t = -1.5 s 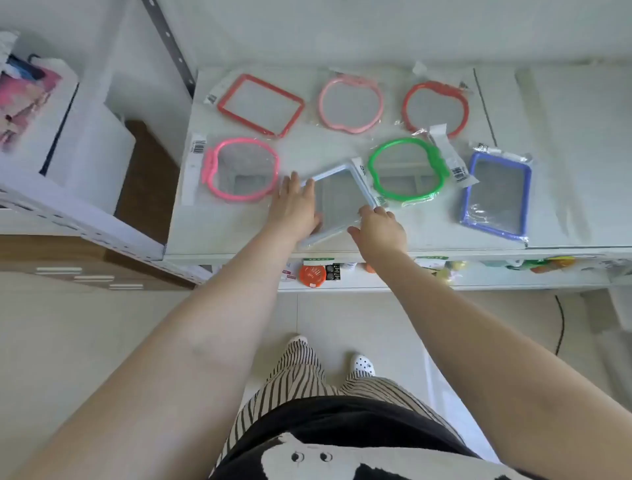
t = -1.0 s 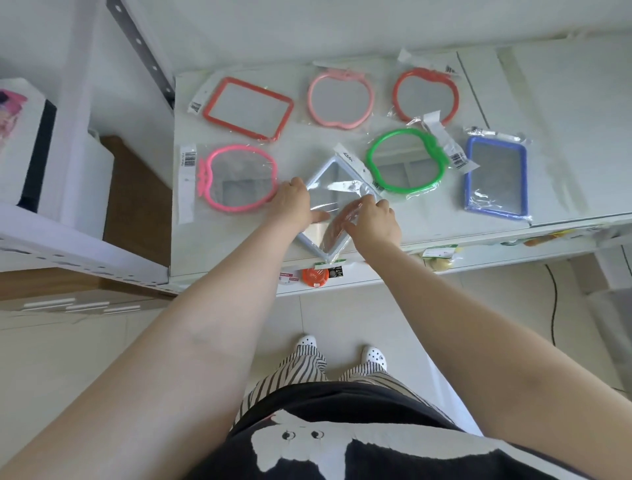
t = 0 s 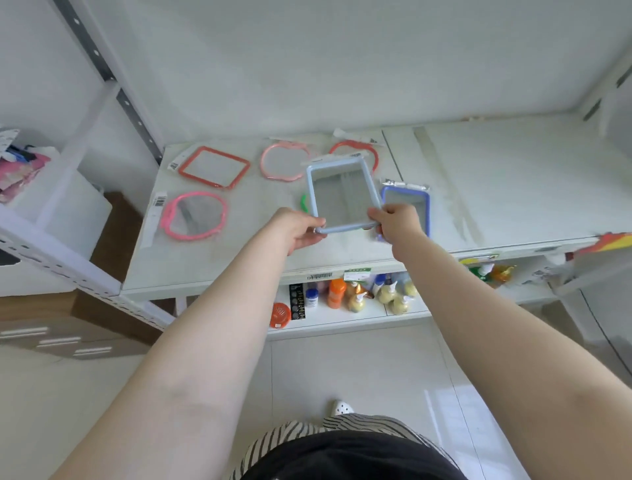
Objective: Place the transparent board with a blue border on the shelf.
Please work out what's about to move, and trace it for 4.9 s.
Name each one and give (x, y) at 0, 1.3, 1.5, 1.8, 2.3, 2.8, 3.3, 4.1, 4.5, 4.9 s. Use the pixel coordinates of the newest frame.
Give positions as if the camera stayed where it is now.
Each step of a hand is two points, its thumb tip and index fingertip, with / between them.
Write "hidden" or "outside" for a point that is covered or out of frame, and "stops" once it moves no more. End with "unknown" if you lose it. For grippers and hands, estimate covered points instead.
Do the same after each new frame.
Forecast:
light blue rectangular mirror: (343, 195) outside outside outside outside outside outside (591, 145) stops
left hand: (325, 224)/(321, 224) outside/(631, 309) outside outside outside outside outside/(616, 162) (583, 157)/(568, 157) (577, 157)/(563, 156) (594, 152)/(575, 152)
right hand: (371, 213)/(379, 223) outside outside outside outside outside outside (613, 160)/(627, 159) (610, 158)/(615, 164) (626, 150)/(626, 152)

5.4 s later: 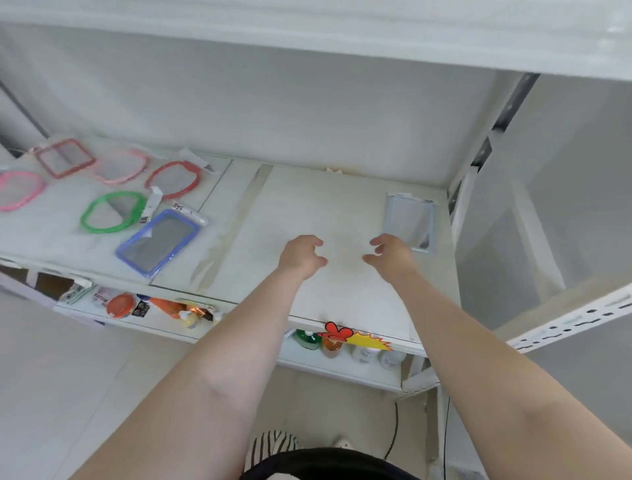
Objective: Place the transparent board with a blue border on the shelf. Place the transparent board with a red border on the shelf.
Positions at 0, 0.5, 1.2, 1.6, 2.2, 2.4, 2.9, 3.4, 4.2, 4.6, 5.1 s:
red rectangular mirror: (65, 158) (65, 158) (65, 158) (65, 158) (65, 158) (65, 158) (65, 158) (64, 160) (22, 125) outside outside
left hand: (325, 259)/(320, 242) (154, 304)/(158, 277) outside outside outside outside outside (40, 173)/(38, 170) outside outside outside
right hand: (365, 255)/(372, 245) (212, 292)/(218, 274) (38, 297)/(46, 275) (10, 264)/(14, 247) outside/(1, 212) outside/(8, 197) (39, 171)/(47, 161) (64, 166)/(80, 160) (11, 138)/(16, 143) outside outside

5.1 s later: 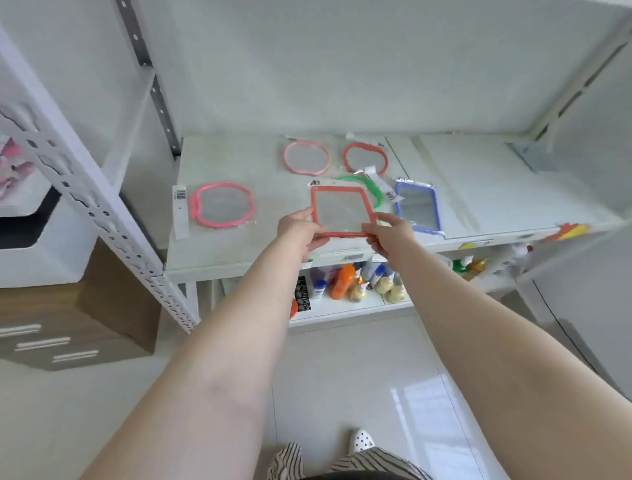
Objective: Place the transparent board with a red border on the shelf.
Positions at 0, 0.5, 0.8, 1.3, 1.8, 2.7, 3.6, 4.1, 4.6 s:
red rectangular mirror: (343, 211) (467, 252) (526, 258) (569, 230) (584, 203) (542, 158) (514, 162) stops
left hand: (327, 233)/(314, 210) (451, 270)/(438, 246) (514, 275)/(496, 249) (561, 241)/(543, 219) (576, 212)/(559, 195) (545, 168)/(525, 158) (513, 168)/(498, 164) (533, 172)/(510, 158) (534, 170)/(515, 156)
right hand: (362, 226)/(371, 214) (491, 276)/(495, 264) (554, 285)/(552, 272) (591, 255)/(591, 246) (605, 223)/(606, 217) (567, 167)/(562, 161) (551, 161)/(545, 158) (544, 170)/(544, 167) (545, 169)/(546, 164)

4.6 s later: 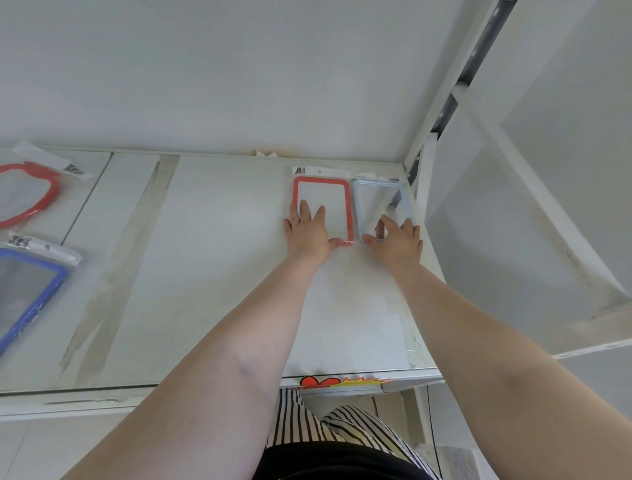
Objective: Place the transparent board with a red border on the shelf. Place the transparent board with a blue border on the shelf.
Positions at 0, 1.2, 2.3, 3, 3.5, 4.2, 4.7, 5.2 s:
dark blue rectangular mirror: (20, 294) (20, 294) (20, 294) (11, 317) (40, 337) (199, 433) (260, 306) (243, 225)
left hand: (341, 236)/(319, 204) outside outside outside outside outside (199, 356)/(179, 357) (194, 259)/(199, 257)
right hand: (366, 234)/(382, 224) outside outside outside outside outside (272, 379)/(286, 355) (268, 264)/(272, 251)

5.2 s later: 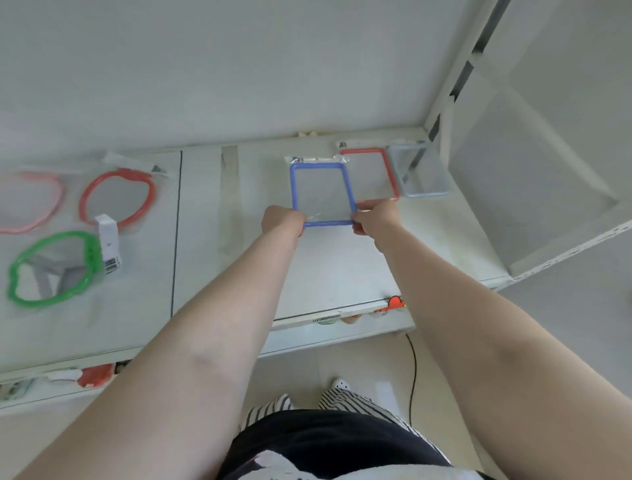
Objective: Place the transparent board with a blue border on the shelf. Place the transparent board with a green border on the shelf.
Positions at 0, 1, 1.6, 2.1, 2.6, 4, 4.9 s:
dark blue rectangular mirror: (323, 194) (315, 180) stops
left hand: (300, 223)/(299, 222) (301, 200)/(293, 202) (326, 203)/(307, 182) (327, 201)/(312, 183) (314, 200)/(312, 187) (17, 419)/(27, 381) outside
right hand: (354, 219)/(352, 209) (345, 196)/(345, 189) (360, 196)/(367, 190) (361, 196)/(368, 189) (356, 196)/(358, 188) (105, 381)/(97, 356) (52, 288)/(54, 267)

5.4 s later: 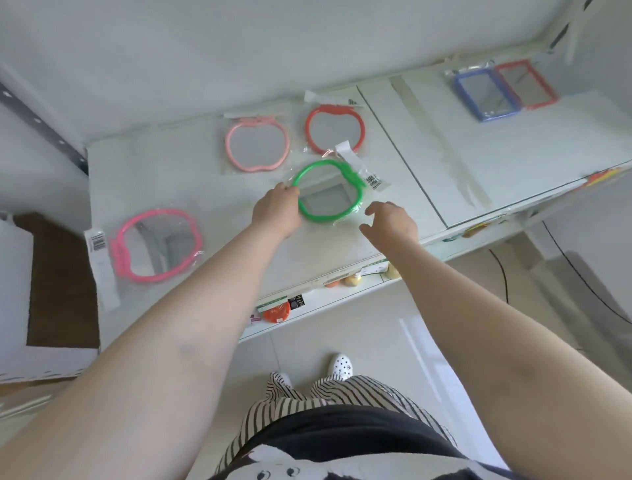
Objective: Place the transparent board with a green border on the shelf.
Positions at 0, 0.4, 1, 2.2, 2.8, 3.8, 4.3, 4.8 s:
green apple-shaped mirror: (327, 190) (329, 193) (345, 200) (422, 307) (546, 311) (616, 224) outside (617, 155)
left hand: (292, 210)/(293, 194) (310, 204)/(296, 186) (316, 210)/(298, 205) (385, 337)/(388, 327) (541, 332)/(524, 317) (624, 222)/(628, 217) outside outside
right hand: (367, 222)/(367, 209) (358, 217)/(364, 218) (365, 222)/(378, 203) (440, 364)/(456, 351) (605, 373)/(609, 366) outside outside outside

